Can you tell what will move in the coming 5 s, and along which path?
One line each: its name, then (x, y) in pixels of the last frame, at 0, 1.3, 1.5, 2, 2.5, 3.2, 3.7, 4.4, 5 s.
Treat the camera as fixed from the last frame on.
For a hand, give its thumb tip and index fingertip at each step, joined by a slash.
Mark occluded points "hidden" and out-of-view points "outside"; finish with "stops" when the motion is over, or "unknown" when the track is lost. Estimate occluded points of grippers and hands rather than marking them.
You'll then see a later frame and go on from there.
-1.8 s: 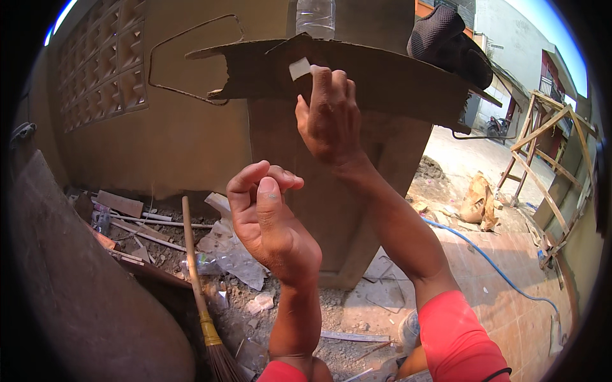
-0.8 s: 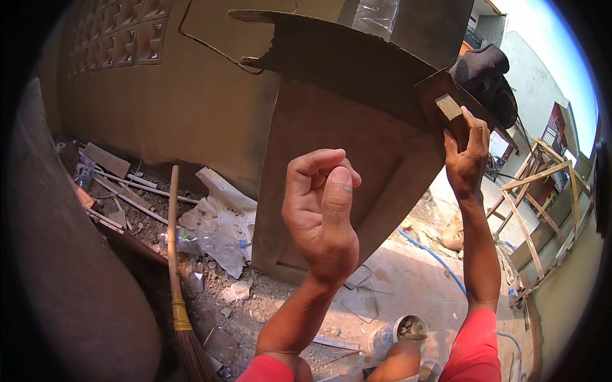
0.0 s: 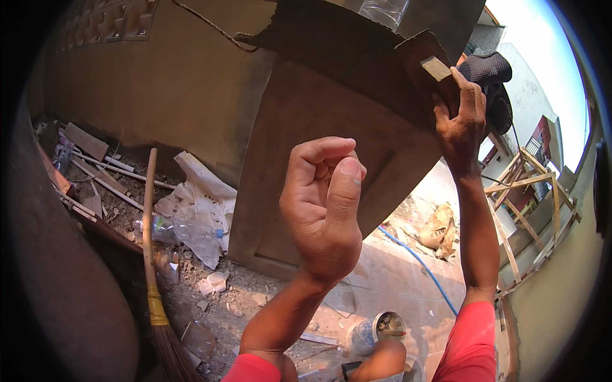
wooden-handled plastering float: (435, 73) (364, 60) (302, 29) (404, 84) (335, 36) (338, 58) (378, 59) (330, 48) (415, 80)
left hand: (350, 163)/(347, 141) (324, 152)/(321, 135) (337, 155)/(332, 136) (295, 151)/(290, 129) (275, 158)/(280, 131) (305, 165)/(305, 134) (295, 162)/(298, 131) (316, 172)/(317, 137) (315, 173)/(315, 139)
right hand: (440, 98)/(453, 67) (383, 84)/(382, 50) (327, 49)/(317, 13) (397, 106)/(411, 72) (333, 62)/(334, 33) (323, 83)/(336, 46) (375, 86)/(380, 55) (312, 64)/(332, 34) (410, 95)/(420, 66)

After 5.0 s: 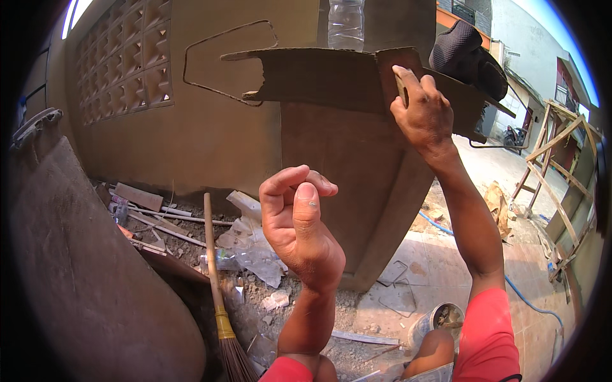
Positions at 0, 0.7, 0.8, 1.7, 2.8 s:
wooden-handled plastering float: (401, 82) (284, 82) (275, 75) (295, 56) (465, 124)
left hand: (305, 189)/(302, 168) (287, 188)/(282, 165) (283, 188)/(276, 166) (274, 190)/(266, 169) (324, 190)/(316, 168)
right hand: (402, 96)/(399, 68) (283, 106)/(285, 87) (284, 98)/(284, 85) (312, 67)/(295, 53) (463, 123)/(477, 104)

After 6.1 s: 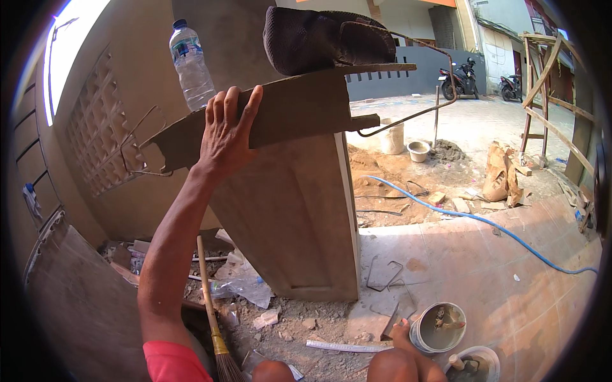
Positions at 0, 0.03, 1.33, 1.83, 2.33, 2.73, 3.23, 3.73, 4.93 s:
wooden-handled plastering float: (398, 318) (398, 318) (379, 328) stops
bent rebar clamp: (452, 78) (452, 78) (452, 78) (452, 78) (452, 78) (452, 78) (428, 64) (437, 65) (442, 68)
left hand: (249, 145)/(259, 86) (250, 145)/(259, 87) (253, 140)/(265, 86) (266, 139)/(272, 87) (249, 142)/(258, 88) (254, 145)/(260, 92) (259, 152)/(268, 100) stops
right hand: (394, 324)/(402, 317) (394, 324)/(402, 317) (375, 317)/(371, 303) (372, 318)/(367, 303) (394, 282)/(382, 261) (392, 41)/(374, 20) (374, 41)/(361, 24) (361, 38)/(357, 27) (354, 30)/(356, 27)

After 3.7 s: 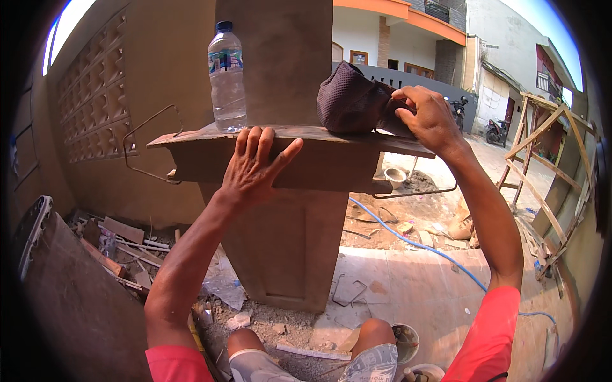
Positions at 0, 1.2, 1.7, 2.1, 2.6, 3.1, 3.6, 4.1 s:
bent rebar clamp: (451, 153) (454, 156) (456, 155) (457, 154) (455, 156) (454, 162) (449, 169) (441, 189)
right hand: (399, 109)/(398, 96) (396, 98)/(397, 95) (397, 98)/(399, 94) (400, 98)/(401, 93) (404, 104)/(404, 97) (406, 116)/(407, 108) (408, 131)/(408, 123) (415, 161)/(415, 152)

